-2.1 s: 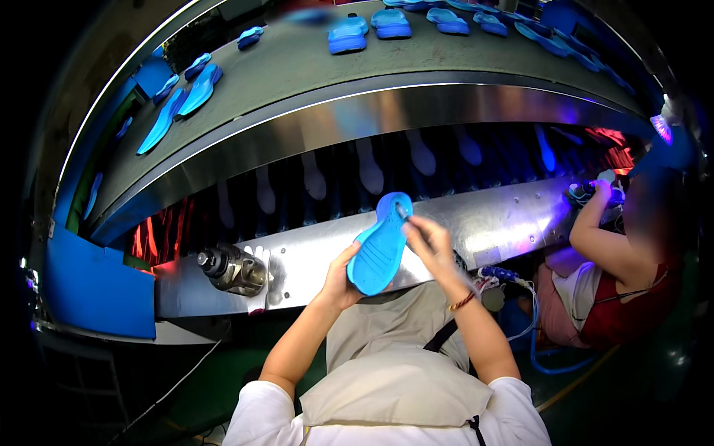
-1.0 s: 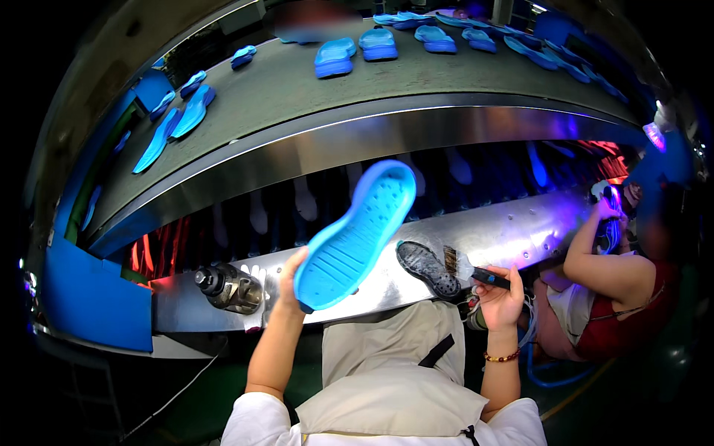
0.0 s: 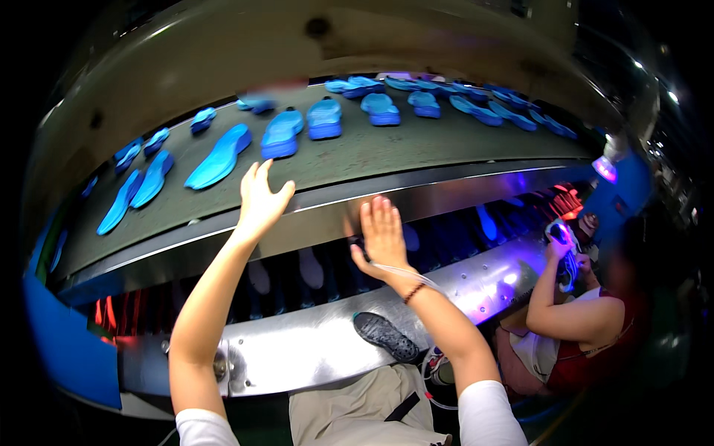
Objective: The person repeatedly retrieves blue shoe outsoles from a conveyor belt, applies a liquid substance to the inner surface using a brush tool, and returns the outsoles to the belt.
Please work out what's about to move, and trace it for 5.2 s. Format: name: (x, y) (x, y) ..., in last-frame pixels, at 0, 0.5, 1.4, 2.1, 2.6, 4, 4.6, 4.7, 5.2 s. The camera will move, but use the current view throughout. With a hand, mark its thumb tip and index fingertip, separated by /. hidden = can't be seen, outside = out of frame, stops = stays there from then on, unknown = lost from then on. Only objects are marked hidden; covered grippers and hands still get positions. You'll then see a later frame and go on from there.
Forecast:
black-handled glue brush with tube: (359, 248) (358, 248) (386, 308) (398, 340) (396, 340) (407, 345) (401, 324) (396, 319) (400, 376)
blue shoe outsole: (282, 133) (286, 126) (260, 209) (334, 346) (335, 353) (340, 337) (369, 346) (367, 348) (346, 339)
left hand: (290, 186)/(266, 161) (330, 142)/(307, 124) (217, 237)/(200, 223) (294, 334)/(340, 333) (302, 331)/(345, 323) (294, 322)/(335, 315) (322, 324)/(378, 321) (322, 327)/(377, 324) (302, 323)/(350, 317)
right hand: (356, 247)/(367, 203) (354, 243)/(357, 210) (376, 298)/(373, 295) (394, 342)/(388, 332) (393, 342)/(385, 329) (405, 349)/(396, 339) (399, 327)/(394, 318) (394, 320)/(389, 312) (389, 382)/(382, 375)

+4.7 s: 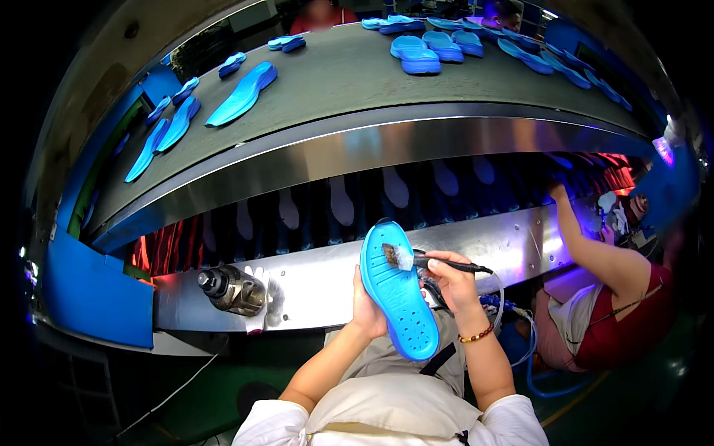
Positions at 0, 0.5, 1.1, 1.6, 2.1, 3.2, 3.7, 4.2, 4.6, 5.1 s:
black-handled glue brush with tube: (433, 262) (428, 326) (434, 287) (458, 299) (463, 321) (480, 325) (473, 297) (489, 315) (448, 276) (456, 324)
blue shoe outsole: (398, 291) (377, 279) (399, 282) (368, 254) (362, 240) (429, 288) (418, 274) (403, 272) (409, 269) (393, 259)
left hand: (353, 263)/(412, 265) (332, 257)/(384, 255) (349, 253)/(407, 249) (308, 249)/(382, 225) (296, 234)/(374, 210) (399, 281)/(424, 278) (376, 259)/(408, 265) (345, 231)/(391, 251) (368, 240)/(424, 240) (344, 234)/(403, 221)
right hand: (431, 263)/(426, 253) (415, 331)/(410, 322) (425, 297)/(418, 282) (442, 308)/(441, 294) (448, 335)/(441, 320) (471, 337)/(457, 328) (464, 309)/(456, 297) (480, 325)/(475, 309) (442, 281)/(440, 268) (439, 328)/(432, 315)

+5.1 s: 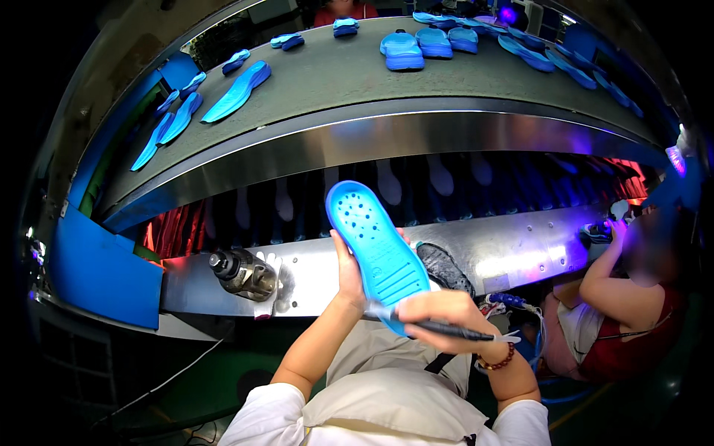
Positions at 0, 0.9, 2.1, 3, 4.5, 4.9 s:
black-handled glue brush with tube: (430, 324) (450, 279) (469, 328) (501, 247) (476, 175) (471, 174)
blue shoe outsole: (377, 254) (391, 211) (445, 277) (432, 258) (295, 75) (295, 75)
blue shoe outsole: (402, 50) (402, 50) (402, 50) (402, 50) (411, 41) (451, 43)
left hand: (329, 227)/(389, 217) (339, 220)/(396, 207) (422, 252)/(435, 265) (404, 251)/(426, 253) (437, 57)/(403, 49) (420, 54)/(409, 52)
right hand: (413, 327)/(405, 314) (456, 284)/(449, 271) (459, 333)/(446, 326) (488, 252)/(481, 243) (466, 166)/(482, 131) (467, 160)/(475, 127)

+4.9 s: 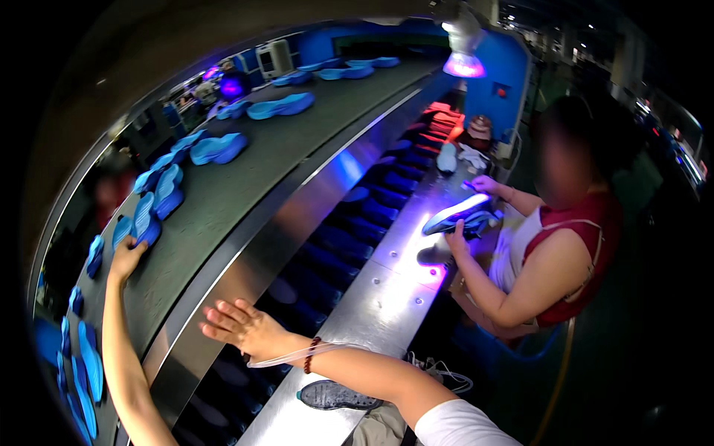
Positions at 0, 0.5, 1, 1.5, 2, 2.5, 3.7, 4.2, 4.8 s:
black-handled glue brush with tube: (247, 357) (308, 370) (360, 376) (339, 428) (292, 442) outside outside outside outside
blue shoe outsole: (145, 221) (144, 259) (190, 420) outside outside outside outside outside outside
left hand: (144, 244)/(138, 248) (146, 283)/(142, 283) outside/(223, 438) outside/(301, 424) outside/(297, 418) outside/(301, 433) outside/(231, 445) outside/(229, 426) outside/(318, 445)
right hand: (239, 335)/(202, 325) (255, 347)/(218, 319) (356, 370)/(345, 368) (337, 430)/(321, 423) (290, 444)/(282, 437) outside outside outside outside

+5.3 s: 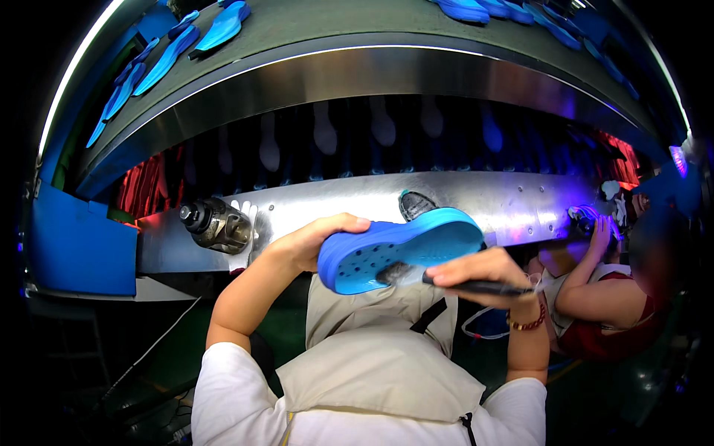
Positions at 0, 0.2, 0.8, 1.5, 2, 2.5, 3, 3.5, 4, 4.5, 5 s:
black-handled glue brush with tube: (457, 283) (475, 271) (446, 230) (439, 291) (444, 235) (455, 239) (459, 273) (477, 287) (468, 247) (446, 281) (489, 243)
blue shoe outsole: (399, 250) (395, 239) (381, 223) (356, 202) (384, 153) (398, 147) (429, 179) (418, 245) (420, 218) (413, 211) (286, 7)
left hand: (367, 219)/(396, 236) (348, 210)/(378, 226) (334, 182)/(401, 185) (300, 171)/(372, 159) (319, 169)/(390, 158) (345, 170)/(395, 161) (372, 166)/(413, 175) (407, 214)/(410, 234) (384, 195)/(410, 209) (374, 198)/(396, 204) (258, 36)/(298, 22)
right hand: (451, 292)/(443, 280) (457, 288)/(452, 275) (434, 236)/(430, 220) (416, 288)/(411, 270) (435, 257)/(431, 237) (442, 260)/(437, 241) (441, 295)/(429, 284) (466, 291)/(451, 282) (467, 253)/(456, 235) (446, 278)/(439, 263) (496, 246)/(490, 235)

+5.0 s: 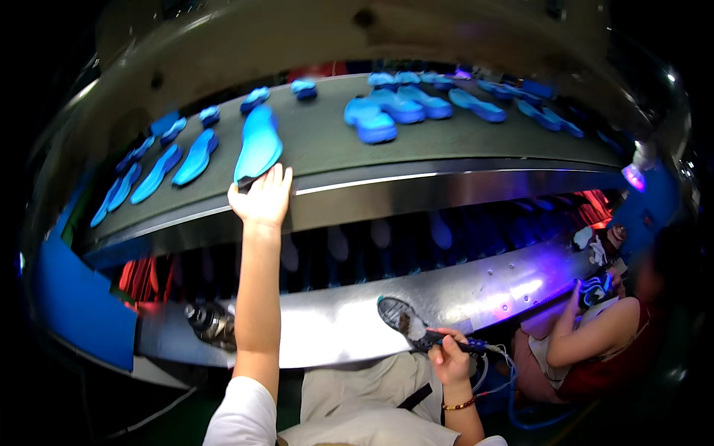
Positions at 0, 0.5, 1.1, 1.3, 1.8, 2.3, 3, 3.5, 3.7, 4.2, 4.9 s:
black-handled glue brush with tube: (441, 338) (443, 340) (441, 324) (449, 327) (417, 328) (405, 302) (402, 352) (410, 349) (427, 356) (422, 378) (424, 357)
blue shoe outsole: (369, 119) (381, 118) (301, 190) (304, 272) (369, 328) (377, 339) (371, 335) (356, 317) (344, 310) (342, 297) (403, 314)
left hand: (238, 179)/(268, 162) (377, 144)/(363, 133) (265, 235)/(272, 220) (290, 288)/(308, 275) (319, 306)/(371, 306) (339, 315)/(385, 313) (330, 308)/(380, 302) (304, 307)/(371, 294) (289, 305)/(356, 285) (280, 290)/(347, 267) (369, 317)/(394, 318)
right hand: (447, 339)/(441, 331) (446, 336)/(438, 329) (448, 323)/(441, 315) (449, 329)/(446, 316) (408, 334)/(399, 321) (391, 307)/(389, 297) (392, 353)/(383, 341) (401, 357)/(397, 348) (412, 370)/(407, 359) stops

